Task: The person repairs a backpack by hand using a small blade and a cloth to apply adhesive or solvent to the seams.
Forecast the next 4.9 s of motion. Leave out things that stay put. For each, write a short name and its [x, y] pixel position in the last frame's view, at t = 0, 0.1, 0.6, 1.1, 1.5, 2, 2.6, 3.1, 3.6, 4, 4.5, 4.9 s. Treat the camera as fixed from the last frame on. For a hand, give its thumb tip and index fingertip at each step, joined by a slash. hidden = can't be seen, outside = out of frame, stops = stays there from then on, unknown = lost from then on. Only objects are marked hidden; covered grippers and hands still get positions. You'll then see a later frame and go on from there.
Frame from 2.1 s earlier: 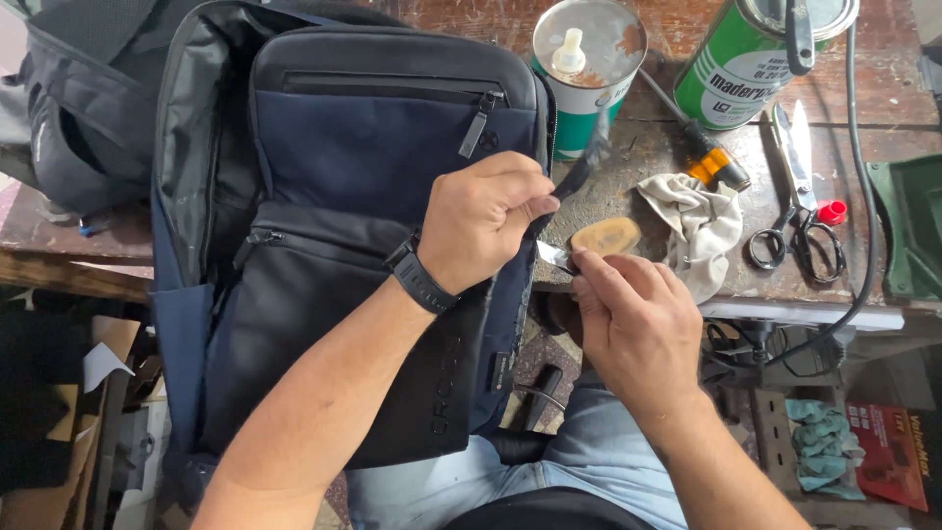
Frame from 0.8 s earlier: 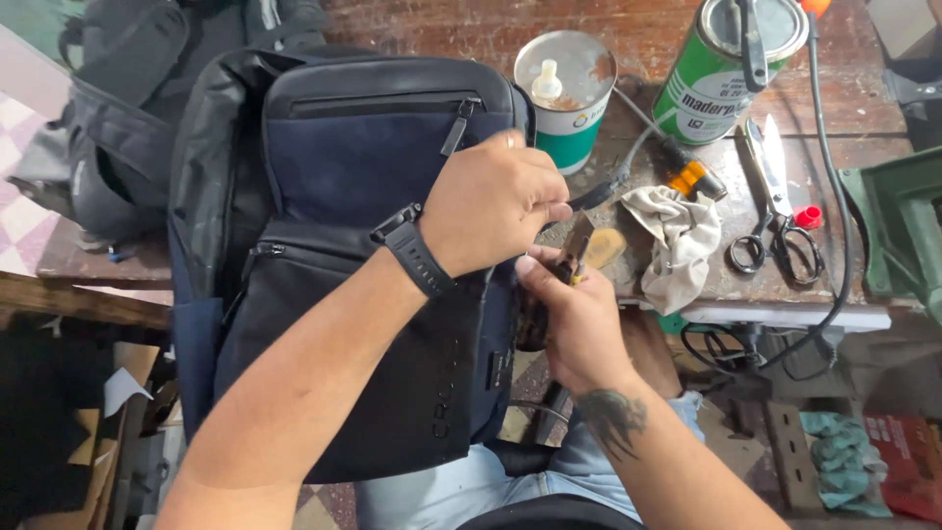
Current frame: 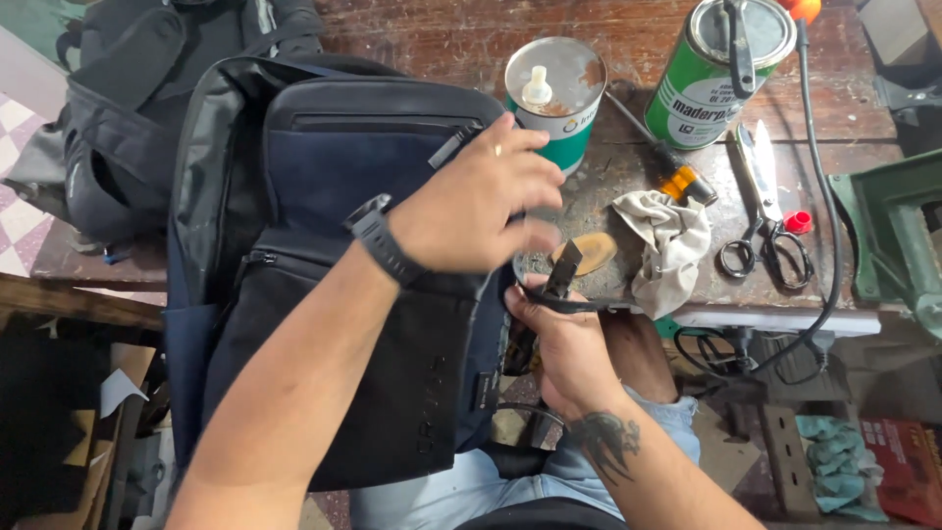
navy and black backpack: [341, 272] [345, 270] [337, 271] [333, 265] stops
yellow and black utility knife: [553, 291] [553, 288] [557, 322] [537, 264] [516, 256] [517, 252] [518, 245] [519, 239] [514, 233] [528, 236] [521, 228] [529, 228]
left hand: [541, 239]/[551, 215] [520, 292]/[550, 224] [548, 231]/[536, 227] [544, 206]/[508, 216] [537, 204]/[502, 217] [537, 205]/[505, 221] [531, 177]/[517, 199] [526, 171]/[521, 188] [522, 165]/[520, 183] [521, 158]/[521, 176] [520, 150]/[522, 167] [501, 134]/[507, 153]
right hand: [509, 293]/[520, 283] [517, 287]/[522, 279] [564, 300]/[535, 297] [539, 279]/[539, 249] [519, 269]/[519, 245] [522, 260]/[520, 238] [521, 255]/[522, 233] [521, 246]/[522, 227] [521, 241]/[522, 223] [532, 245]/[530, 228] [529, 235]/[530, 217] [536, 236]/[534, 217]

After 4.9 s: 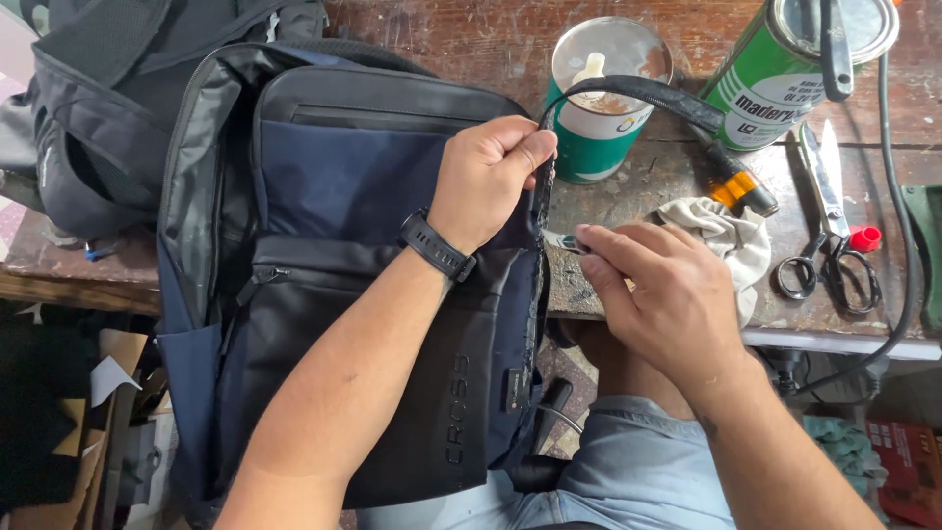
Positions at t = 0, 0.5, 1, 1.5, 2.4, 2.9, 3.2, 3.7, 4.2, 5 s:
yellow and black utility knife: [577, 244] [566, 233] [578, 229] [598, 230] [568, 230] [566, 222] [572, 224] [582, 210] [567, 204] [567, 202]
left hand: [548, 133]/[553, 154] [549, 134]/[551, 161] [563, 111]/[562, 139] [595, 229]/[593, 179] [562, 181]/[537, 201] [566, 176]/[542, 197] [562, 161]/[548, 184] [569, 142]/[553, 170] [566, 128]/[553, 162] [566, 127]/[558, 160]
right hand: [585, 254]/[583, 232] [576, 239]/[575, 220] [587, 236]/[583, 215] [601, 245]/[603, 228] [574, 244]/[575, 219] [571, 234]/[574, 213] [582, 232]/[580, 210] [585, 225]/[587, 203] [576, 213]/[577, 196] [575, 210]/[575, 193]

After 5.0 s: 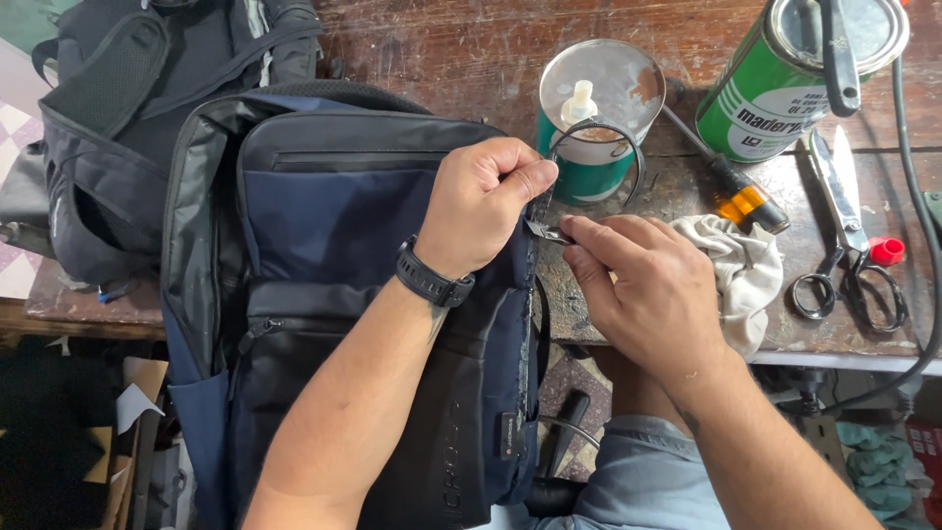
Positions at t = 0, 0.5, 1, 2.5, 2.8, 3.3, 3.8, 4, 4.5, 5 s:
navy and black backpack: [349, 311] [343, 309] [346, 304] [327, 398] [325, 466] outside outside outside outside outside
yellow and black utility knife: [559, 236] [571, 231] [573, 226] [582, 334] [596, 398] outside [706, 511] [691, 494] [737, 449] [708, 466]
left hand: [553, 161]/[547, 195] [563, 137]/[552, 170] [557, 136]/[545, 167] [574, 336]/[558, 281] [587, 348]/[543, 352] [813, 527]/outside [697, 374]/[561, 417] [696, 364]/[560, 404] [694, 342]/[545, 407] [703, 340]/[540, 416]
right hand: [568, 244]/[567, 226] [583, 242]/[582, 222] [586, 237]/[585, 216] [524, 337]/[536, 311] [532, 398]/[536, 363] outside outside/[691, 453] [722, 526]/[693, 454] [751, 457]/[725, 420] [765, 460]/[710, 435]

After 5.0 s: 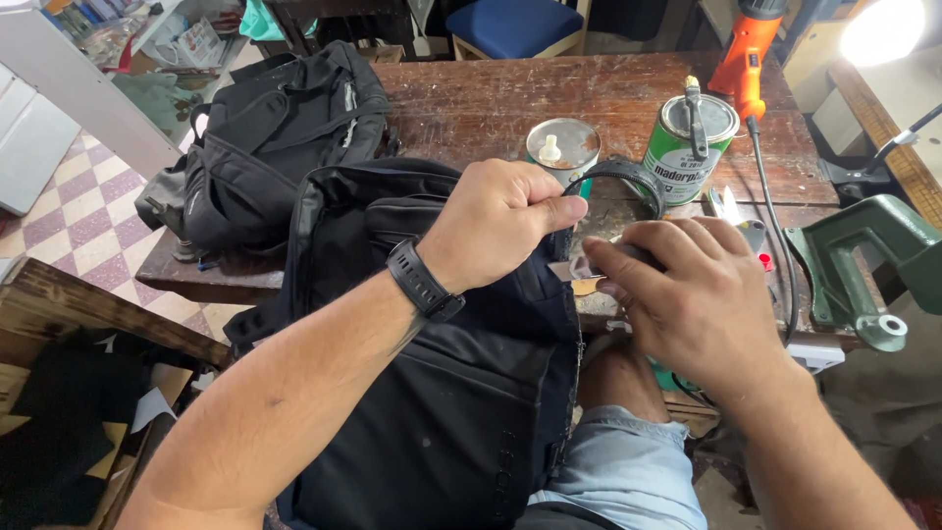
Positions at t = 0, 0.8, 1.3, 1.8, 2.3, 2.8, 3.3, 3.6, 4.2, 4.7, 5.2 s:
navy and black backpack: [427, 346] [427, 343] [424, 344] [415, 338] [412, 330] [403, 327] [393, 342] [387, 345] [385, 342] [398, 340] [399, 342]
yellow and black utility knife: [592, 268] [624, 236] [594, 250] [595, 243] [600, 238] [648, 234] [601, 278] [590, 286] [557, 245] [567, 242] [591, 233]
left hand: [585, 202]/[509, 214] [562, 151]/[553, 196] [563, 135]/[571, 180] [554, 124]/[560, 162] [552, 117]/[560, 151] [529, 71]/[546, 100] [556, 244]/[549, 228] [532, 210]/[478, 223] [535, 196]/[470, 227] [528, 185]/[492, 226] [527, 179]/[492, 221]
right hand: [618, 263]/[590, 246] [636, 245]/[624, 224] [605, 252]/[594, 237] [608, 248]/[600, 226] [608, 241]/[601, 216] [606, 245]/[607, 220] [544, 288]/[547, 262] [547, 295]/[543, 270] [570, 259]/[549, 228] [586, 248]/[567, 220] [607, 228]/[587, 216]

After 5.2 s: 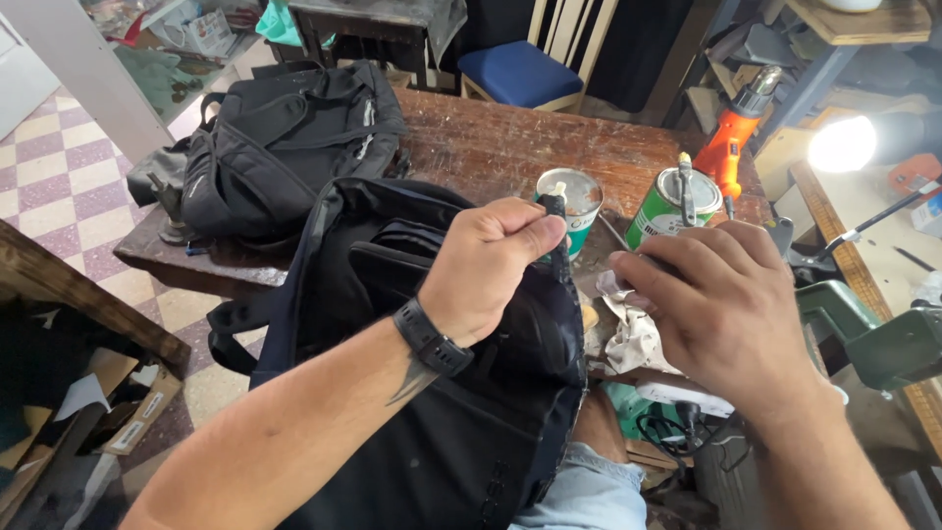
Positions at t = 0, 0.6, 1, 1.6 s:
yellow and black utility knife: [618, 280] [639, 254] [590, 293] [623, 266]
left hand: [563, 222]/[529, 255] [556, 227]/[559, 249] stops
right hand: [634, 277]/[616, 264] [657, 261]/[635, 247] [617, 284]/[599, 282] [654, 261]/[626, 263]

